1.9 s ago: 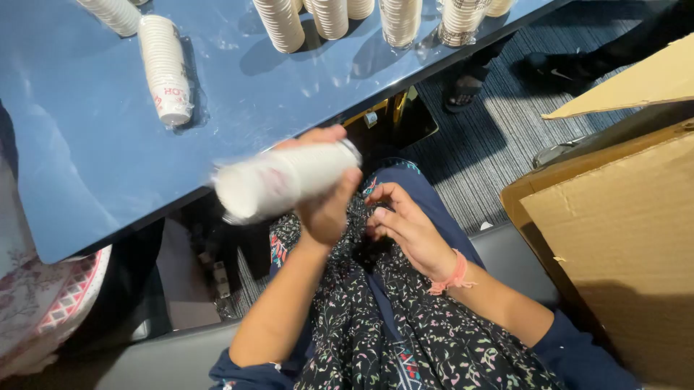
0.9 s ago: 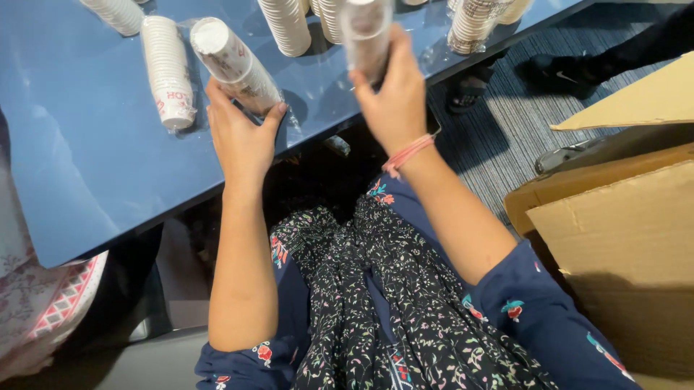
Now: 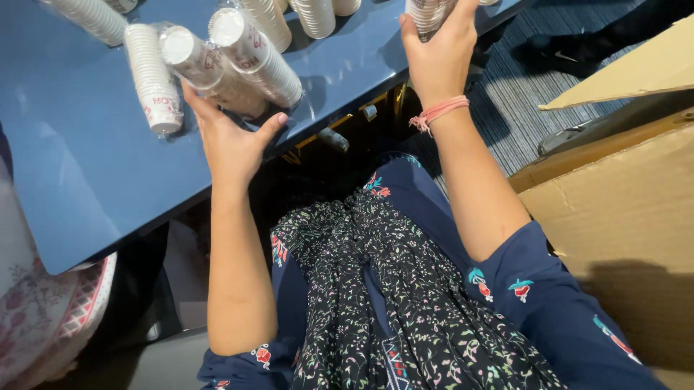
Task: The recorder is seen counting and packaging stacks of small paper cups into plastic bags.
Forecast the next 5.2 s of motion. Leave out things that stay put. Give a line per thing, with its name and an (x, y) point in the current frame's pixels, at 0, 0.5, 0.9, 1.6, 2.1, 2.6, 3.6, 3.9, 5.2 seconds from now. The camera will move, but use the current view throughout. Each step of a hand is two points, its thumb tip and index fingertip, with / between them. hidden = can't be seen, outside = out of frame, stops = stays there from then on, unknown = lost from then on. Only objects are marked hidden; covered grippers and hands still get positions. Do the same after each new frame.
plastic-wrapped stack of paper cups: (255, 56) (188, 74) (160, 72) (163, 68) (142, 71) (161, 103) (165, 101) (163, 96) (111, 64)
plastic-wrapped stack of paper cups: (208, 71) (138, 94) (106, 94) (92, 88) hidden hidden hidden hidden hidden
plastic-wrapped stack of paper cups: (430, 14) (231, 56) (214, 66) (214, 67) (185, 136) (210, 193) (210, 193) (216, 185) (169, 111)
plastic-wrapped stack of paper cups: hidden outside outside (361, 4) (198, 93) (158, 84) (149, 81) stops
left hand: (286, 118)/(181, 71) (259, 108)/(116, 109) (243, 97)/(99, 120) (227, 112)/(92, 93) (150, 95)/(108, 49) (82, 97)/(117, 65) (77, 101)/(118, 68) (73, 100)/(107, 57) (65, 99)/(77, 45)
right hand: (401, 17)/outside (255, 108)/(262, 45) (268, 106)/(272, 28) (341, 50)/outside (228, 137)/(209, 68) (192, 107)/(188, 42) (205, 180)/(182, 166) (206, 194)/(189, 156) unknown

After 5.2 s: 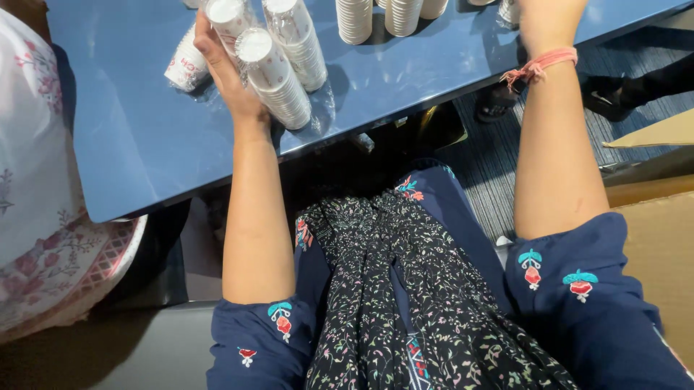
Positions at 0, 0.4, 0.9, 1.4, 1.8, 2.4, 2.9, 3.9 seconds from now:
plastic-wrapped stack of paper cups: (230, 24) (241, 27) (206, 13) (209, 45) (213, 48) (215, 43) (175, 57) (175, 57)
plastic-wrapped stack of paper cups: (272, 78) (280, 82) (257, 72) (257, 101) (259, 100) (259, 94) (221, 118) (221, 118)
plastic-wrapped stack of paper cups: hidden (355, 64) (265, 102) stops
plastic-wrapped stack of paper cups: hidden hidden hidden hidden (472, 72) (333, 63) (294, 65) (290, 66)
left hand: (197, 44)/outside (210, 45)/(240, 2) (212, 45)/(244, 4) (201, 60)/(233, 25) (198, 58)/(237, 26) (184, 98)/(212, 43) (153, 162)/(146, 97) (184, 148)/(154, 118)

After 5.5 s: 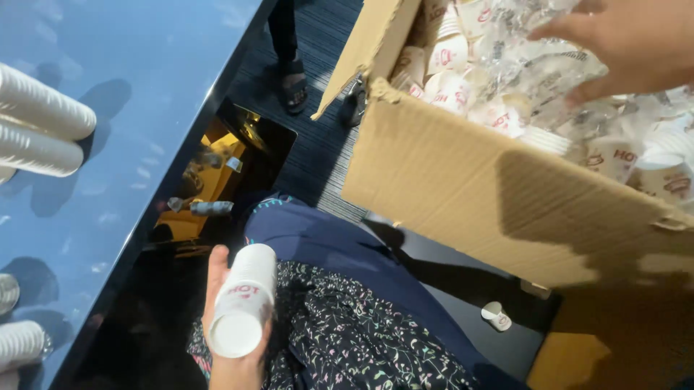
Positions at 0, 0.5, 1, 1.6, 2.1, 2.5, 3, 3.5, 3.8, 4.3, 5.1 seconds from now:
stack of white paper cups: (244, 300) (269, 297) (271, 290) (308, 267) (290, 257) (301, 260) (315, 273) (316, 278) (317, 288) (312, 293) (248, 260)
clear printed plastic bag: hidden hidden (447, 121) (135, 278) (176, 216) (186, 201) (232, 190) (217, 226) (211, 243) (227, 236) (195, 222)
left hand: (245, 292)/(210, 253) (250, 268)/(256, 250) (248, 268)/(253, 258) (196, 284)/(264, 256) (219, 292)/(256, 256) (259, 283)/(267, 254) (265, 275)/(263, 261) (277, 275)/(277, 281) (280, 279)/(275, 285) (271, 291)/(270, 295) (191, 317)/(202, 308)

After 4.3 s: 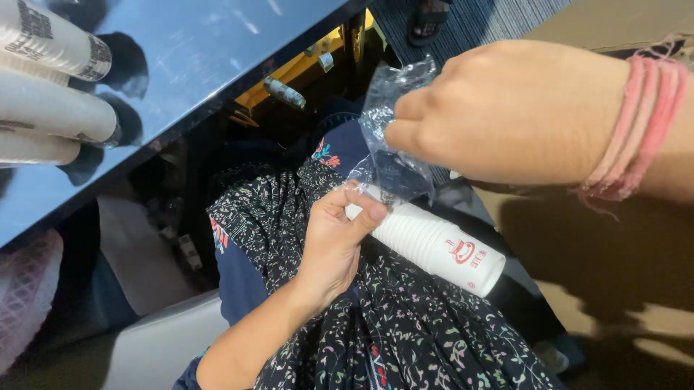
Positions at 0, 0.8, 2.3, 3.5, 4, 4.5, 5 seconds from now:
stack of white paper cups: (430, 243) (390, 167) (452, 199) (368, 148) (351, 122) (402, 162) (375, 106)
clear printed plastic bag: (393, 130) (383, 94) (360, 136) (344, 52) (342, 17) (401, 18) (647, 231)
left hand: (384, 210)/(377, 213) (314, 184)/(323, 181) (372, 165)/(390, 170) (321, 155)/(342, 146) (312, 151)/(337, 137) (340, 155)/(362, 150) (375, 115)/(391, 96)
right hand: (445, 153)/(425, 140) (454, 109)/(446, 91) (410, 142)/(403, 128) (397, 112)/(400, 97) (419, 154)/(403, 144) (450, 82)/(460, 61) outside

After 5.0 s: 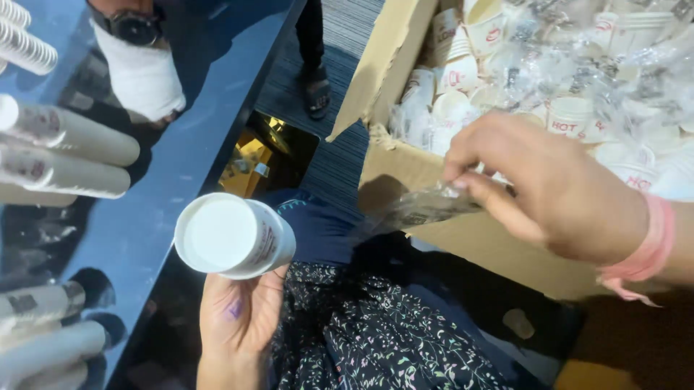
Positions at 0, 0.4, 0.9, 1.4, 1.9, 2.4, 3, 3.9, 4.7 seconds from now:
stack of white paper cups: (235, 236) (410, 160) (480, 139) (503, 228) (525, 247) (512, 222) (517, 209) (552, 250) (544, 248)
clear printed plastic bag: (418, 209) (399, 292) (379, 371) (576, 142) (576, 165) (577, 119) (658, 358) outside outside
large cardboard box of cups: (542, 135) (566, 164) (593, 163) (591, 189) stops
left hand: (235, 244)/(246, 219) (344, 165)/(372, 138) (427, 159)/(447, 141) (462, 212)/(471, 207) (482, 230)/(491, 223) (468, 218)/(472, 211) (465, 215)/(473, 206) (483, 235)/(491, 229) (479, 233)/(488, 226)
right hand: (464, 172)/(460, 155) (418, 287)/(397, 270) (407, 363)/(385, 359) (689, 170)/outside (637, 211)/(647, 209) (603, 217)/(630, 214) (499, 285)/(521, 253) (535, 261)/(592, 195) (547, 277)/(560, 201)

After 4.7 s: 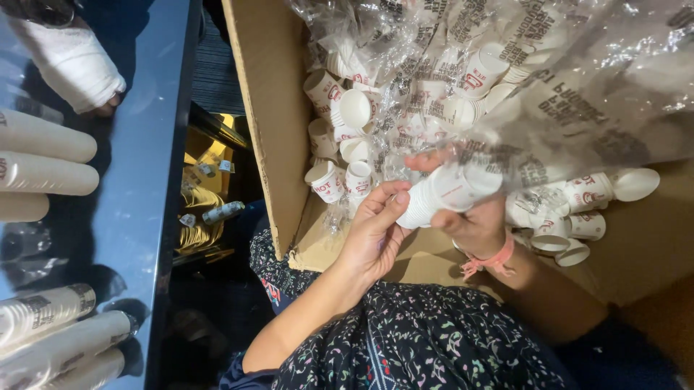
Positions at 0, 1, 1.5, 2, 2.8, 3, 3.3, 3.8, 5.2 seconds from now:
stack of white paper cups: (448, 194) (438, 196) (429, 223) (434, 237) (422, 227) (427, 241) (433, 252) (431, 225) (447, 196)
clear printed plastic bag: (586, 119) (582, 203) (551, 318) (515, 325) (535, 326) (518, 337) (545, 340) (568, 245) (550, 151)
left hand: (399, 195)/(407, 187) (410, 213)/(403, 181) (411, 227)/(400, 189) (413, 239)/(400, 193) (404, 236)/(383, 194) (409, 243)/(393, 198) (413, 258)/(401, 205) (400, 226)/(395, 193) (392, 207)/(410, 181)
right hand: (443, 222)/(444, 151) (425, 218)/(432, 183) (502, 259)/(441, 174) (471, 227)/(456, 208) (479, 249)/(447, 227) (484, 253)/(477, 245) (481, 248)/(480, 244) (458, 197)/(456, 187) (465, 219)/(463, 139)

